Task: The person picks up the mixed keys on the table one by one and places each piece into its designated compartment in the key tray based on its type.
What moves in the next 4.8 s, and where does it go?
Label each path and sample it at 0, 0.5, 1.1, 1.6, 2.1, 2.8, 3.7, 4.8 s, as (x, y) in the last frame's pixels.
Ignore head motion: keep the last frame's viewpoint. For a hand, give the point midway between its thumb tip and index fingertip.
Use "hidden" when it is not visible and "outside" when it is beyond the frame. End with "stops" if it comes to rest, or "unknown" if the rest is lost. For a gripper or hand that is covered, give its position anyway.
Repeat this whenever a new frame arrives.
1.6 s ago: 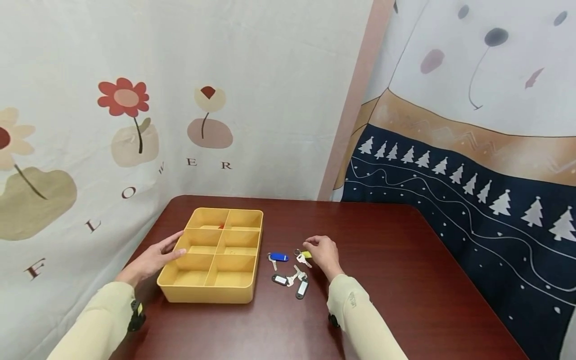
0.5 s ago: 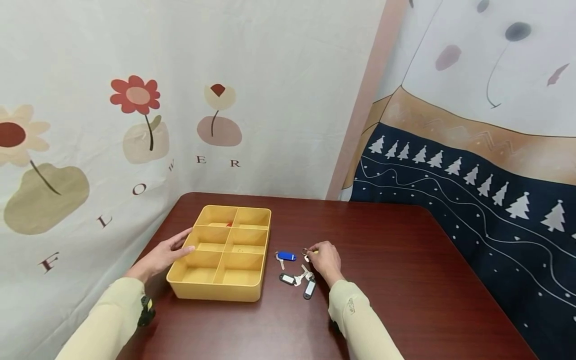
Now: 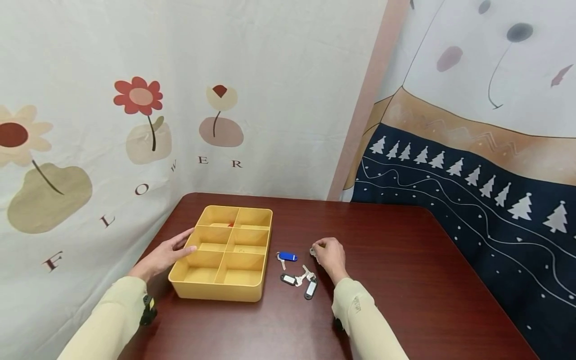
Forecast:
key with yellow tag: (313, 252) (310, 243) (300, 234) (290, 230) (275, 226) (256, 231) (253, 249) (253, 249)
right hand: (306, 247) (305, 235) (294, 229) (284, 224) (268, 218) (248, 225) (251, 221) (271, 241)

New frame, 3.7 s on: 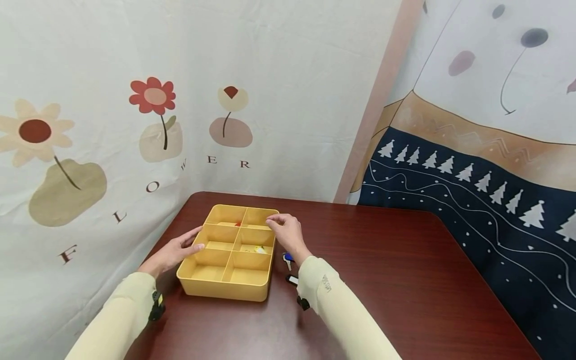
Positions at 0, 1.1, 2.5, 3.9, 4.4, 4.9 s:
key with blue tag: (288, 258) (288, 258) (288, 260) (286, 228) (263, 226) (225, 240)
right hand: (258, 221) (277, 242) (275, 255) (276, 219) (253, 217) (213, 231)

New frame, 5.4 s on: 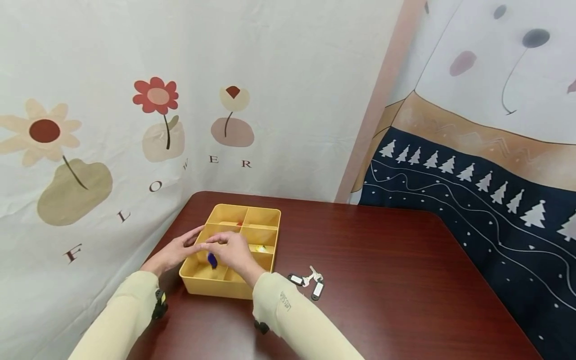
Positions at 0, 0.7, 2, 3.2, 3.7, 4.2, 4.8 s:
key with blue tag: (212, 259) (206, 274) stops
key with black tag: (318, 287) (318, 287) (318, 287) (320, 287) (320, 287) (324, 283) (329, 266)
right hand: (195, 245) (230, 228) (302, 245) (314, 278) (314, 280) (318, 274) (320, 257)

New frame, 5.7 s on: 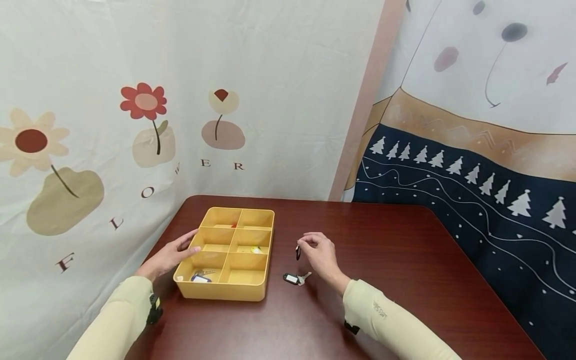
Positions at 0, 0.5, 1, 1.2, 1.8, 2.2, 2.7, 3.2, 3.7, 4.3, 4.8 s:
key with black tag: (298, 252) (277, 251) (248, 257) (243, 259) (240, 279) stops
right hand: (291, 243) (267, 242) (238, 248) (231, 251) (225, 251) (235, 242) (258, 234) (275, 244) (286, 261) (288, 277) (290, 279)

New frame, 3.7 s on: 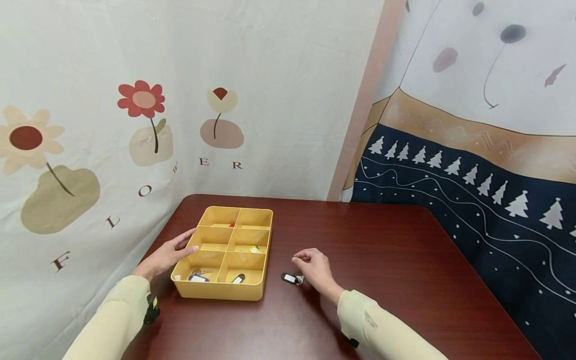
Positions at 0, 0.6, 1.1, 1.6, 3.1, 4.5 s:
key with black tag: (291, 278) (289, 278) (289, 278) (291, 278) (271, 245) (242, 257)
right hand: (285, 261) (286, 277) (288, 279) (289, 275) (264, 235) (235, 249)

